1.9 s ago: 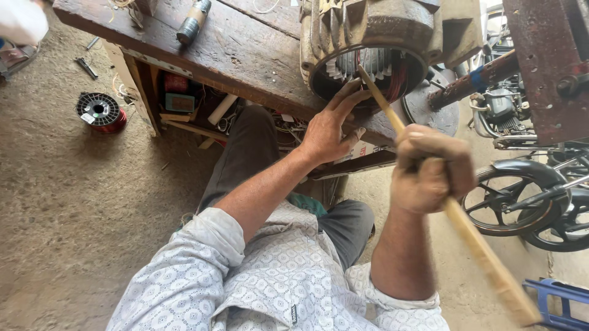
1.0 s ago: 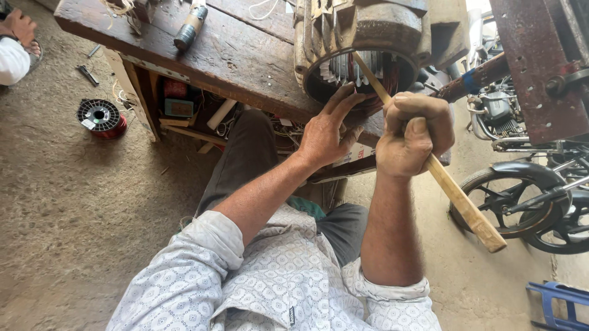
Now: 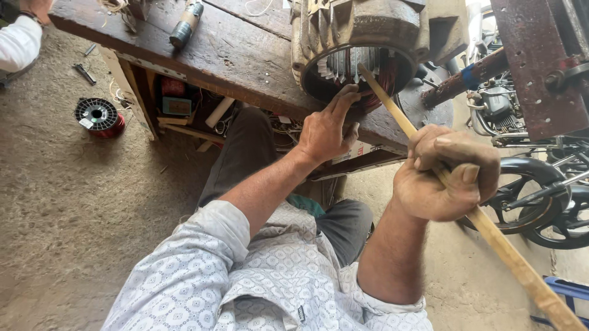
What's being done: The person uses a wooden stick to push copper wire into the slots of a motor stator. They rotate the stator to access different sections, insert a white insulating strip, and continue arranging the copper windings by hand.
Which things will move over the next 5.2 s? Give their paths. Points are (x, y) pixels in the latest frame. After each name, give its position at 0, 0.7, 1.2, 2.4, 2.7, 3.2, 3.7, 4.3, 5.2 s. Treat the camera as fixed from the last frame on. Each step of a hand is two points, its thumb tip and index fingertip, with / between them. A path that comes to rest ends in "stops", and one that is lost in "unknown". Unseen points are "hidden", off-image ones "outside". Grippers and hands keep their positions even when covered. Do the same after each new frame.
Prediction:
long wooden stick: (467, 204) (439, 191) (434, 195) (442, 186) (459, 190) (434, 195) (409, 195) (367, 168) (360, 152)
left hand: (353, 127)/(355, 93) (356, 129)/(358, 91) (351, 130)/(358, 91) (347, 132)/(355, 88) (349, 135)/(352, 93) (350, 136)/(354, 94) (357, 125)/(353, 95) (351, 101)/(351, 96) (348, 98)/(351, 85)
right hand: (477, 171)/(447, 148) (430, 157)/(409, 139) (426, 154)/(405, 138) (435, 144)/(412, 129) (458, 153)/(428, 136) (433, 166)/(413, 147) (410, 161)/(393, 146) (372, 141)/(359, 133) (354, 120)/(345, 110)

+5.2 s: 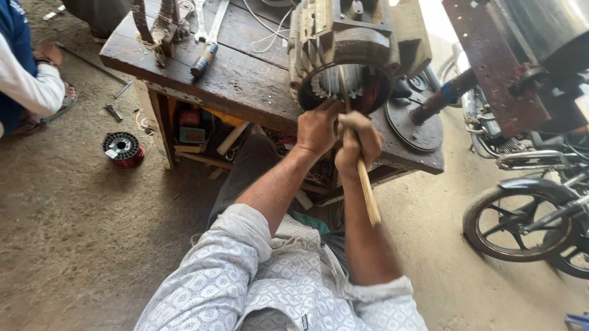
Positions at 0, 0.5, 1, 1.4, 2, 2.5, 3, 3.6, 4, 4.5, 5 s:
long wooden stick: (358, 152) (376, 153) (403, 115) (454, 187) (433, 161) (417, 118) (434, 166) (436, 190) (418, 119) hidden hidden
finned metal motor stator: (350, 51) (350, 51) (350, 51) (350, 51) (356, 63) (336, 59) (350, 70) (352, 77) (347, 70) (350, 71) (347, 63)
copper wire coil: (370, 96) (370, 96) (370, 96) (370, 96) (368, 97) (317, 100) (319, 112) (322, 116) (314, 107) (304, 101) (308, 97)
left hand: (347, 111)/(349, 98) (360, 111)/(360, 95) (359, 102)/(360, 95) (351, 113)/(355, 97) (322, 92)/(294, 41) (278, 69)/(283, 23) (279, 67)/(278, 25) (281, 77)/(267, 32) (295, 89)/(268, 35) (299, 106)/(254, 52) (305, 99)/(259, 39)
right hand: (350, 123)/(341, 114) (365, 119)/(357, 111) (380, 73)/(371, 67) (436, 157)/(430, 150) (427, 148)/(444, 132) (414, 131)/(417, 120) (386, 107)/(410, 94) (398, 147)/(406, 153) (378, 75)/(382, 75) (437, 75)/(424, 68) (409, 77)/(404, 66)

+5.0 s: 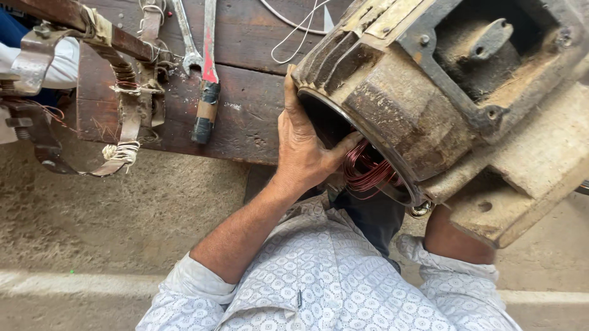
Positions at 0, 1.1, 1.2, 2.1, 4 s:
finned metal motor stator: (446, 97) (416, 73) (420, 76) (566, 135) (428, 219)
copper wire coil: (366, 170) (313, 135) (313, 141) (331, 92) (289, 147)
left hand: (362, 133)/(287, 73) (258, 49)/(235, 1) (267, 39)/(249, 0) outside (368, 195)/(371, 193)
right hand: (571, 95)/(570, 53) (508, 100)/(507, 68) (555, 109)/(577, 87) (464, 107)/(534, 4) (360, 250)/(472, 139)

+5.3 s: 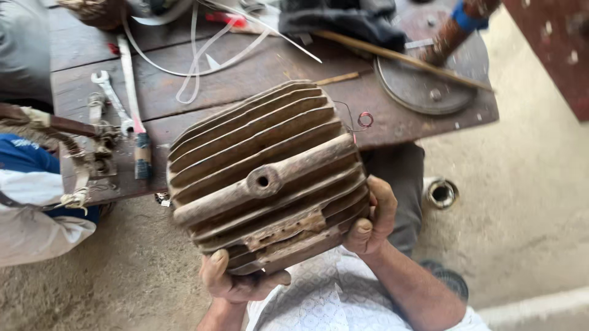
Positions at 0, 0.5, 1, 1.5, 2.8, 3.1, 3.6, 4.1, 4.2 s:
finned metal motor stator: (269, 179) (229, 125) (198, 90) hidden hidden hidden hidden hidden hidden
copper wire coil: hidden (325, 111) (299, 110) hidden (315, 132) (306, 115) (297, 98) (283, 133) (281, 134)
left hand: (285, 278)/(221, 260) (225, 210)/(133, 173) (120, 143)/(78, 93) unknown
right hand: (363, 231)/(375, 183) (307, 198)/(328, 148) (235, 194)/(273, 129) (283, 194)/(292, 156) (279, 195)/(276, 160) (269, 188)/(273, 152) (276, 181)/(287, 140) (279, 86)/(296, 65) (281, 89)/(300, 59)

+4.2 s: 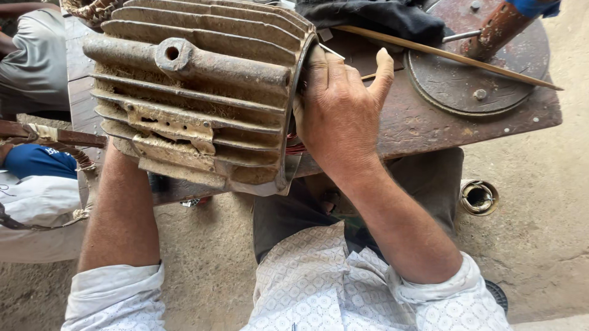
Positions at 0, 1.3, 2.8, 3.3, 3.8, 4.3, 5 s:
finned metal motor stator: hidden (199, 93) (261, 76) (264, 89) (243, 76) (206, 96) (202, 96)
copper wire coil: (295, 143) (310, 150) (292, 147) (297, 142) (291, 143) (312, 121) (313, 120)
right hand: (295, 93)/(316, 59) (303, 85)/(315, 31) (274, 94)/(320, 40) (267, 90)/(306, 32) (279, 89)/(322, 34) (347, 71)/(356, 59) (318, 26)/(329, 34)

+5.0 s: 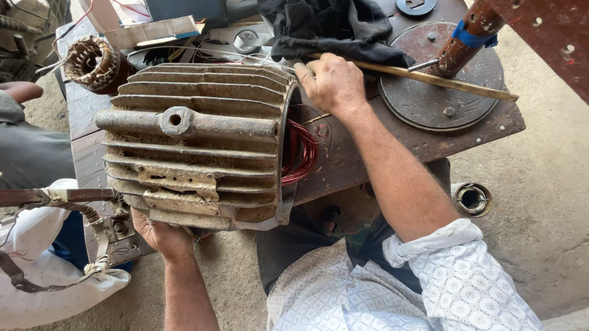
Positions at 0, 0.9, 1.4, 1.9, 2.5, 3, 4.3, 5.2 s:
finned metal motor stator: (198, 145) (214, 147) (199, 147) (203, 161) stops
white insulating strip: hidden hidden (300, 59) (308, 65) (341, 102) (344, 108) (353, 233) (333, 250)
left hand: (148, 208)/(142, 181) (165, 178)/(155, 158) (150, 206)/(148, 183) (149, 210)/(141, 195) outside/(410, 328) (445, 316)/(449, 284) (335, 254)/(328, 229) (331, 258)/(329, 245)
right hand: (296, 65)/(307, 70) (292, 67)/(304, 67) (302, 58)/(309, 60) (322, 55)/(320, 60) (358, 115)/(363, 99) (360, 113)/(365, 109) (382, 223)/(379, 216) (344, 260)/(336, 242)

